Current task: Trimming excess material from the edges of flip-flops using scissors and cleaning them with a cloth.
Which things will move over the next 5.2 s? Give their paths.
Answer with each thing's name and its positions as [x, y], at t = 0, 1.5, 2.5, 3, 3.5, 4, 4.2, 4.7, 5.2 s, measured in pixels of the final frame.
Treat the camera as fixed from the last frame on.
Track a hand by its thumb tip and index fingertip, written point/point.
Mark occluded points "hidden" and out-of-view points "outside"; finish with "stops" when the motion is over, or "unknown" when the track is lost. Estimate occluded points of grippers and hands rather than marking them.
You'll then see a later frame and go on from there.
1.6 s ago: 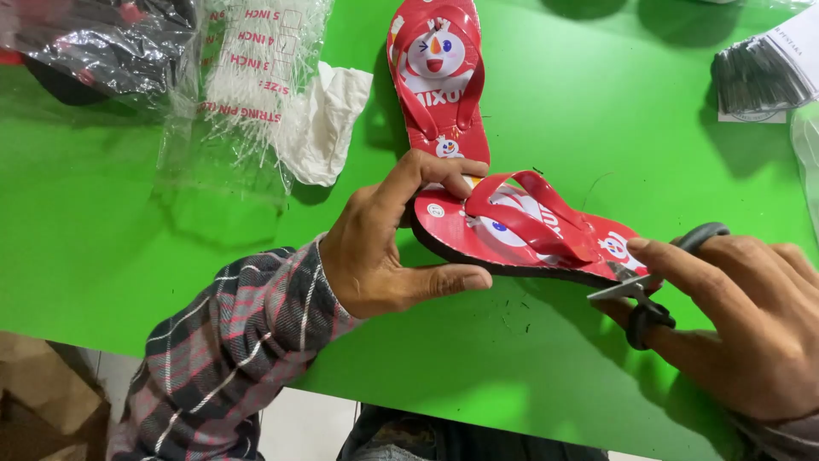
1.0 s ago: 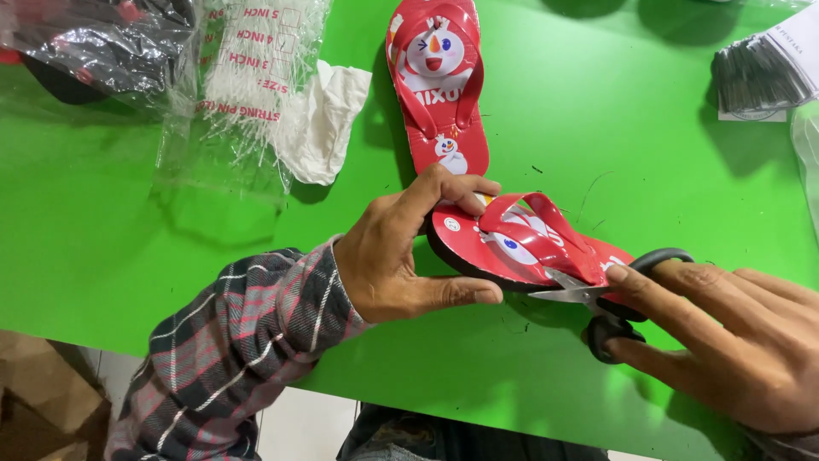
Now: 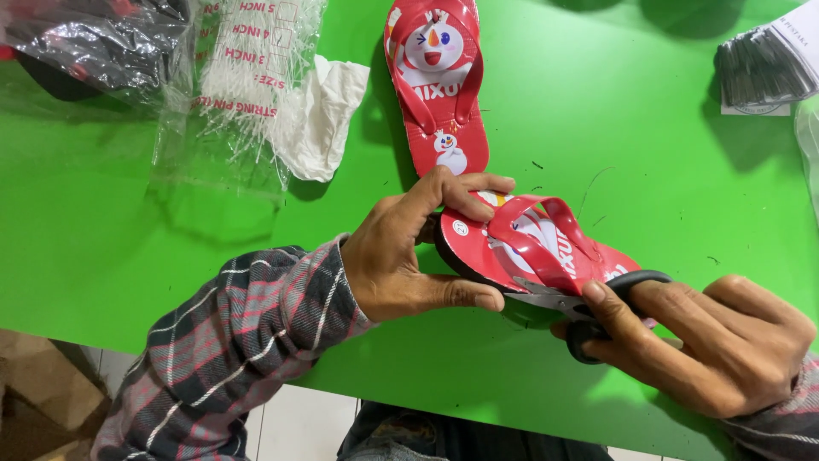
red snowman flip-flop with black sole: [543, 254] [543, 260] [545, 263] [546, 265] stops
black-handled scissors: [580, 307] [582, 313] [580, 316] stops
left hand: [493, 308]/[479, 217] [488, 316]/[480, 224] [491, 312]/[482, 221] [491, 318]/[481, 227] [491, 319]/[481, 226] [495, 330]/[485, 233] [496, 328]/[486, 231] [497, 334]/[487, 231] [491, 337]/[487, 231]
right hand: [582, 336]/[595, 285] [578, 341]/[595, 286] [579, 341]/[591, 289] [578, 342]/[592, 292] [580, 341]/[592, 291] [579, 349]/[595, 294] [578, 346]/[597, 295] [577, 348]/[596, 289] [577, 362]/[602, 309]

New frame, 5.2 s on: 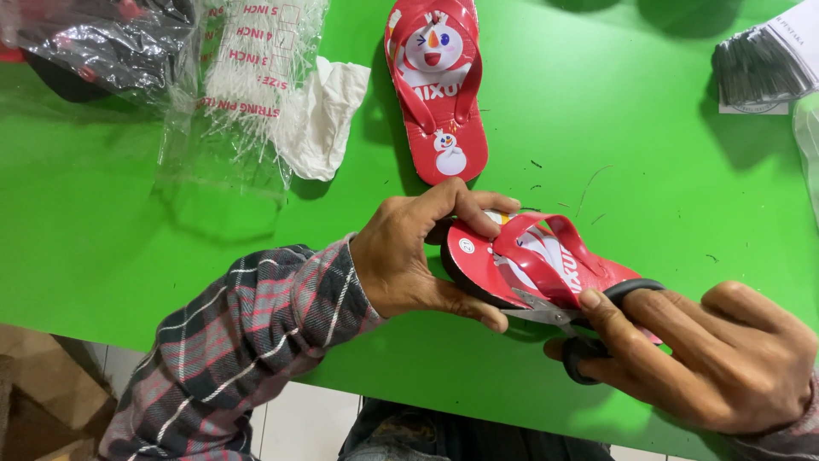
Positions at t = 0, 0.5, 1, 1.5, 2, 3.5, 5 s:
left hand: [490, 333]/[487, 229] [494, 329]/[486, 228] [499, 333]/[491, 229] [502, 336]/[492, 228] [502, 339]/[492, 229] [508, 342]/[488, 228] [509, 337]/[478, 223]
right hand: [576, 359]/[601, 306] [574, 342]/[593, 289] [578, 346]/[595, 287] [588, 335]/[602, 284] [595, 338]/[602, 286] [600, 338]/[602, 290] [592, 336]/[597, 287]

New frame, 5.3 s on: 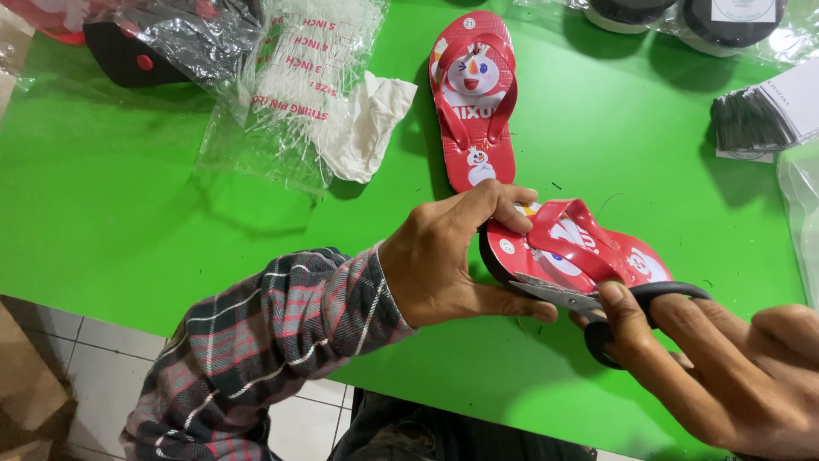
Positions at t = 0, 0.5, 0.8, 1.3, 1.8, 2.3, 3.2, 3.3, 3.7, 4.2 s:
red snowman flip-flop with black sole: [576, 256] [578, 247] [580, 237] [577, 239] [571, 241] [569, 243] [566, 231] [566, 231] [565, 228] [599, 206]
black-handled scissors: [600, 307] [597, 304] [609, 302] [602, 304] [592, 299] [588, 298] [588, 296] [588, 296] [588, 294] [676, 265]
left hand: [543, 325]/[520, 224] [544, 319]/[530, 196] [544, 312]/[518, 209] [542, 313]/[527, 186] [544, 315]/[521, 204] [545, 311]/[529, 189] [546, 305]/[523, 183] [546, 304]/[524, 181] [547, 302]/[522, 179] [539, 295]/[523, 225]
right hand: [605, 336]/[621, 279] [609, 327]/[617, 275] [609, 323]/[626, 278] [604, 333]/[616, 272] [594, 325]/[615, 270] [604, 310]/[612, 273] [594, 316]/[617, 276] [599, 315]/[616, 272] [593, 315]/[615, 272] [637, 294]/[698, 248]

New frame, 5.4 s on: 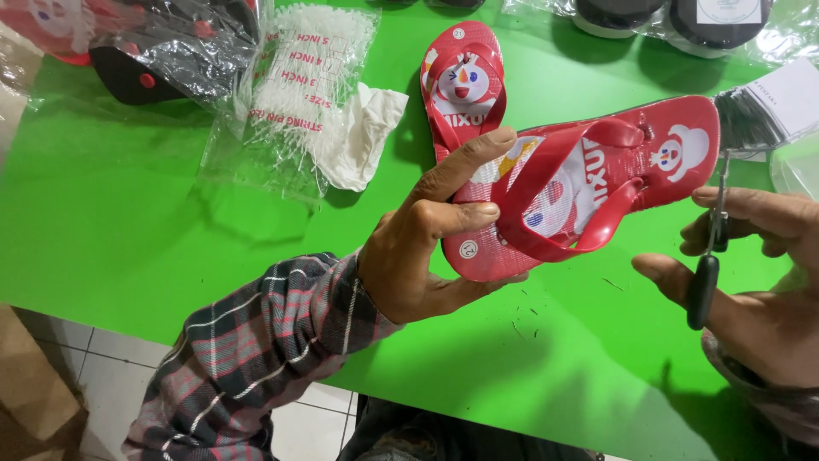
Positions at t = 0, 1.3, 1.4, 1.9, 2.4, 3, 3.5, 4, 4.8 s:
red snowman flip-flop with black sole: [578, 186] [541, 211] [542, 211] [543, 209] [545, 202] [560, 176] [587, 165] [589, 155] [567, 217]
black-handled scissors: [713, 243] [582, 283] [583, 284] [588, 283] [596, 279] [602, 277] [608, 279] [796, 173] [725, 188]
left hand: [515, 275]/[487, 222] [549, 278]/[510, 197] [549, 278]/[510, 197] [549, 277]/[512, 195] [553, 270]/[514, 190] [542, 274]/[508, 187] [538, 270]/[500, 200] [525, 274]/[466, 180] [488, 216]/[453, 200]
right hand: [644, 273]/[713, 189] [585, 313]/[601, 255] [585, 311]/[600, 253] [588, 316]/[601, 258] [605, 291]/[608, 254] [570, 281]/[628, 246] [567, 281]/[632, 243] [764, 224]/[758, 184] [704, 212]/[677, 183]

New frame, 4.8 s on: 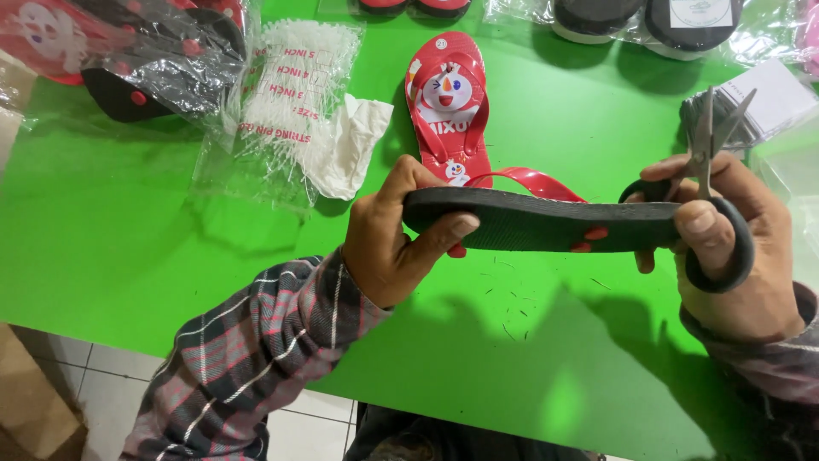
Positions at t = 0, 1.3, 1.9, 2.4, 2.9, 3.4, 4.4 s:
red snowman flip-flop with black sole: [550, 218] [492, 271] [494, 271] [494, 274] [494, 277] [497, 281] [500, 288]
black-handled scissors: [701, 186] [626, 285] [613, 287] [616, 291] [616, 295] [615, 297] [618, 302]
left hand: [471, 219]/[439, 205] [490, 288]/[474, 248] [498, 284]/[484, 246] [500, 285]/[483, 250] [497, 286]/[484, 253] [500, 291]/[486, 258] [501, 302]/[488, 265]
right hand: [681, 209]/[657, 182] [592, 311]/[616, 256] [585, 300]/[607, 261] [596, 302]/[612, 269] [585, 307]/[608, 281] [579, 311]/[610, 278] [590, 311]/[625, 284]

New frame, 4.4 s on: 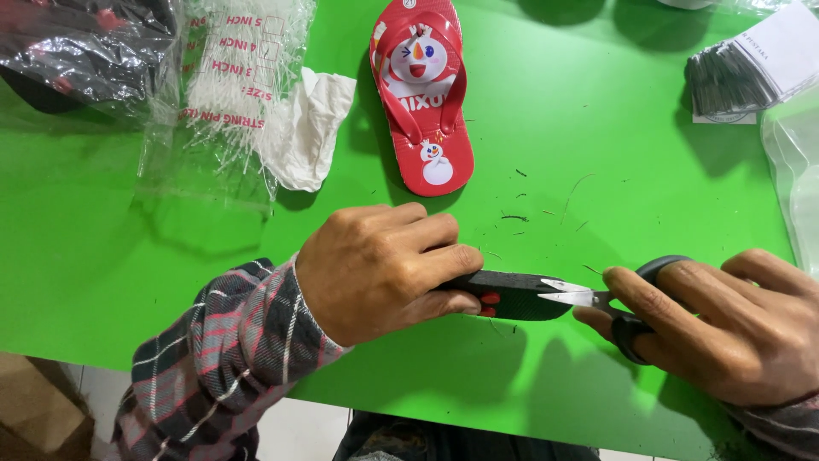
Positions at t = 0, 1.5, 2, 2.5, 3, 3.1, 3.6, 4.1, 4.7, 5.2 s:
red snowman flip-flop with black sole: [479, 291] [491, 299] stops
left hand: [480, 305]/[464, 266] [484, 311]/[462, 275] stops
right hand: [579, 310]/[618, 279] [580, 320]/[625, 280] [607, 322]/[619, 278] [591, 326]/[623, 285] [594, 323]/[626, 279] [590, 328]/[620, 282] [608, 320]/[615, 278] [589, 331]/[622, 286] [602, 327]/[617, 279] [605, 317]/[610, 274]

